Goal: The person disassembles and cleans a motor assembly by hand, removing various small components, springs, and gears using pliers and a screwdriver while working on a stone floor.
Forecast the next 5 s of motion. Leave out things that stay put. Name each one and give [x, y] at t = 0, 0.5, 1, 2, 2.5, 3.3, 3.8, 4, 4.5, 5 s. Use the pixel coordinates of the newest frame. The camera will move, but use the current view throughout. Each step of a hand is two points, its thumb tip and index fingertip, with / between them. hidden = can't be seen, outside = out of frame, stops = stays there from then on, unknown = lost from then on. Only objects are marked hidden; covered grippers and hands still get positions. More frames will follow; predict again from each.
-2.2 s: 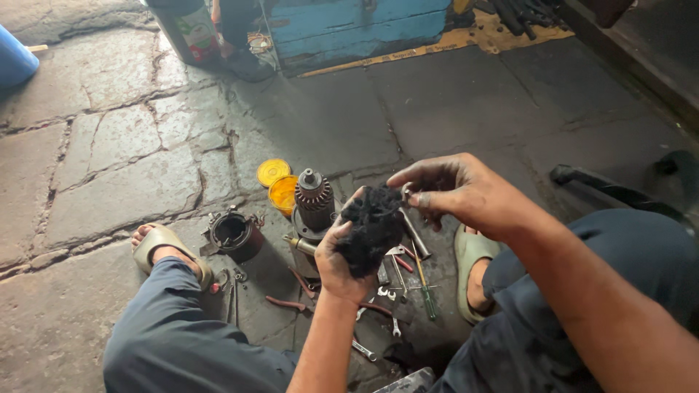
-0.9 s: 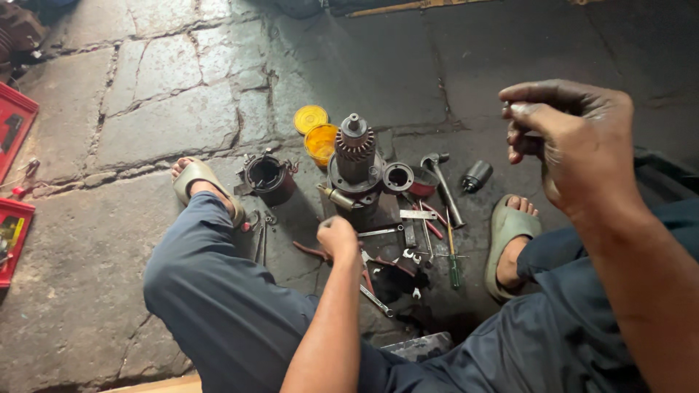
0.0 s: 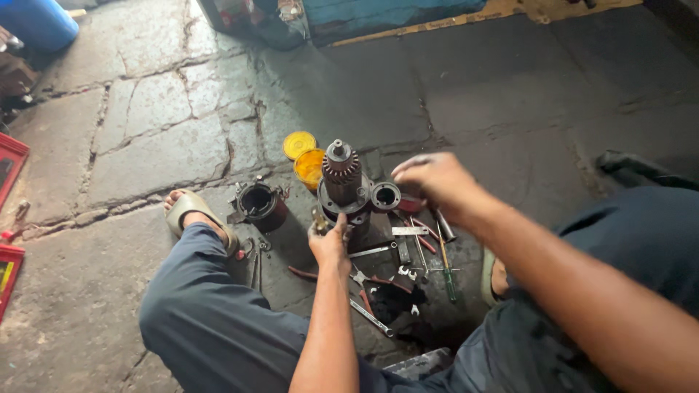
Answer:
metal solenoid plunger with spring: [320, 222] [317, 203] [345, 221] [340, 216] [317, 230] [325, 242] [333, 244] [334, 244] [327, 248] [330, 249]
small metal retaining washer: hidden hidden hidden hidden hidden [384, 205] [369, 206] [369, 204] [369, 209] [364, 218]
left hand: [343, 215]/[323, 215] [325, 203]/[320, 200] [332, 210]/[356, 215] [359, 213]/[361, 194] [319, 209]/[341, 189] [338, 216]/[354, 215] [347, 218]/[354, 224] [344, 221]/[351, 209] [342, 215]/[349, 214] [346, 219]/[351, 217]
right hand: [402, 178]/[395, 176] [358, 197]/[366, 182] [363, 173]/[367, 178] [388, 182]/[385, 165] [398, 210]/[383, 200] [393, 202]/[382, 197] [382, 203]/[375, 198] [377, 202]/[372, 197] [379, 210]/[374, 205] [372, 220]/[369, 216]

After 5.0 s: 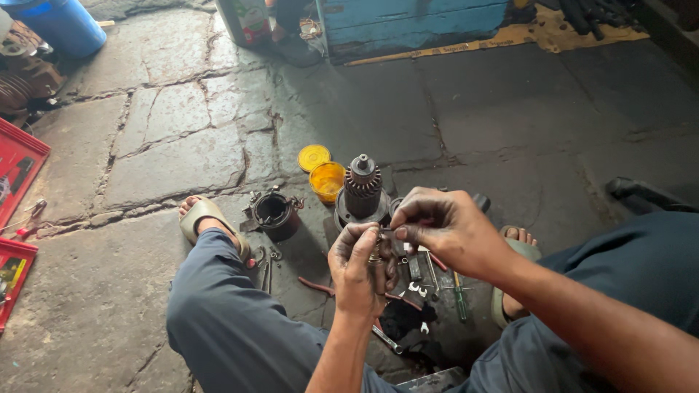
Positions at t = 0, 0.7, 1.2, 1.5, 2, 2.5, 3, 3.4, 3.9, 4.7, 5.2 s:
metal solenoid plunger with spring: [377, 260] [383, 242] [385, 246] [390, 256] [388, 253] [408, 280] [410, 276] [408, 271] [406, 271] [402, 266] [403, 261]
left hand: [369, 231]/[374, 230] [382, 244]/[380, 243] [385, 249]/[382, 249] [391, 257]/[383, 256] [387, 254]/[382, 253] [409, 274]/[392, 281] [413, 273]/[395, 278] [406, 271]/[393, 272] [403, 271]/[392, 274] [396, 271]/[398, 269] [403, 268]/[396, 269]
right hand: [398, 234]/[394, 229] [397, 250]/[393, 253] [400, 251]/[398, 250] [403, 254]/[399, 257] [403, 257]/[398, 244] [423, 270]/[418, 263] [435, 266]/[431, 267] [432, 276]/[434, 274] [420, 273]/[423, 283] [418, 268]/[402, 254] [412, 258]/[403, 251]

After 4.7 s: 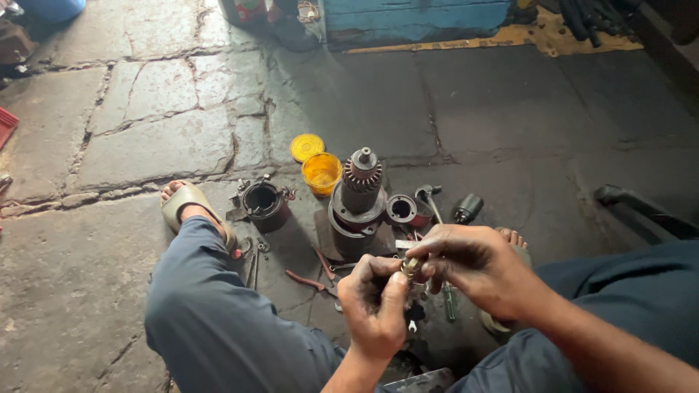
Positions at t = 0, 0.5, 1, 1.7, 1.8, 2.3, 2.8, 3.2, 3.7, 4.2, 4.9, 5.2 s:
metal solenoid plunger with spring: [407, 269] [410, 264] [388, 254] [345, 240] [342, 240] [335, 238] [343, 254] [346, 254] [341, 237] [369, 242] [379, 241] [401, 243]
left hand: [401, 273]/[403, 272] [411, 272]/[402, 272] [375, 247]/[372, 229] [328, 235]/[344, 225] [325, 234]/[340, 223] [317, 235]/[334, 227] [330, 255]/[341, 243] [337, 256]/[347, 246] [325, 233]/[341, 224] [351, 234]/[373, 232] [407, 253]/[388, 226] [402, 244]/[398, 225]
right hand: [425, 271]/[409, 257] [418, 261]/[409, 253] [409, 279]/[391, 255] [476, 177]/[469, 166] [475, 165]/[469, 152] [395, 150]/[385, 139] [361, 170]/[339, 166] [353, 172]/[344, 177] [362, 133]/[341, 136] [435, 162]/[395, 166] [460, 198]/[433, 209] [470, 180]/[419, 229]

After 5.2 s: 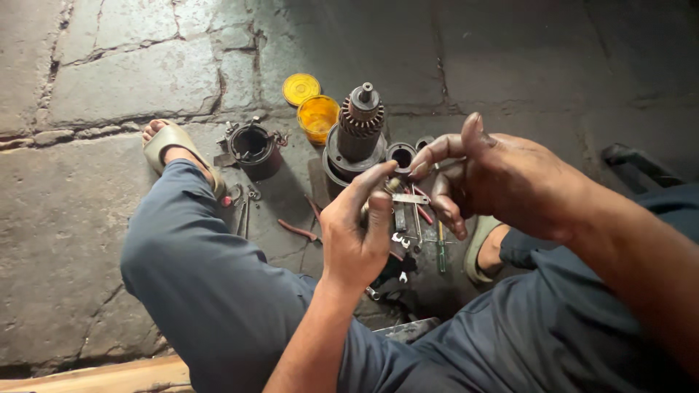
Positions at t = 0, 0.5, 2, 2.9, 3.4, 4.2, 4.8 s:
metal solenoid plunger with spring: [391, 188] [378, 183] [386, 184] [386, 179] [386, 184] [385, 196] [381, 189]
left hand: [392, 189]/[389, 167] [384, 184]/[386, 175] [392, 187]/[388, 179] [388, 186]/[389, 176] [379, 184]/[400, 181] [374, 193]/[389, 163] [383, 192]/[378, 151]
right hand: [476, 114]/[412, 174] [481, 106]/[405, 184] [468, 131]/[400, 179] [442, 175]/[393, 174] [412, 246]/[404, 177] [494, 96]/[406, 185] [490, 107]/[393, 171]

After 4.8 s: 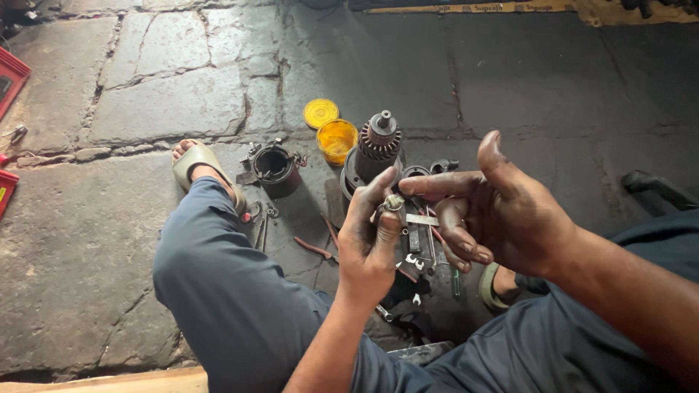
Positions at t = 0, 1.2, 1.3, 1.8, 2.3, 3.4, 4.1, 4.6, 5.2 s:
metal solenoid plunger with spring: [392, 207] [378, 232] [382, 230] [359, 214] [380, 201] [443, 193] [421, 211] [428, 169] [416, 172]
left hand: [394, 210]/[390, 172] [375, 233]/[379, 236] [379, 232]/[381, 236] [360, 216]/[349, 217] [406, 201]/[349, 178] [434, 201]/[418, 176] [399, 186]/[415, 186] [404, 211]/[404, 209] [402, 210]/[402, 211]
right hand: [495, 133]/[404, 191] [370, 150]/[359, 143] [370, 146]/[359, 145] [384, 124]/[375, 107] [451, 107]/[439, 81] [461, 198]/[433, 207] [436, 208]/[420, 216] [438, 174]/[444, 160] [421, 175]/[419, 161]

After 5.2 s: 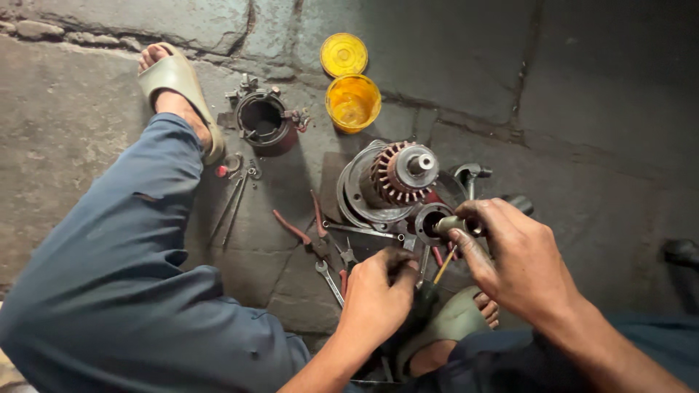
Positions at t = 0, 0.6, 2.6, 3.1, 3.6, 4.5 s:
right hand: [456, 235]/[460, 211] [443, 247]/[448, 219] unknown

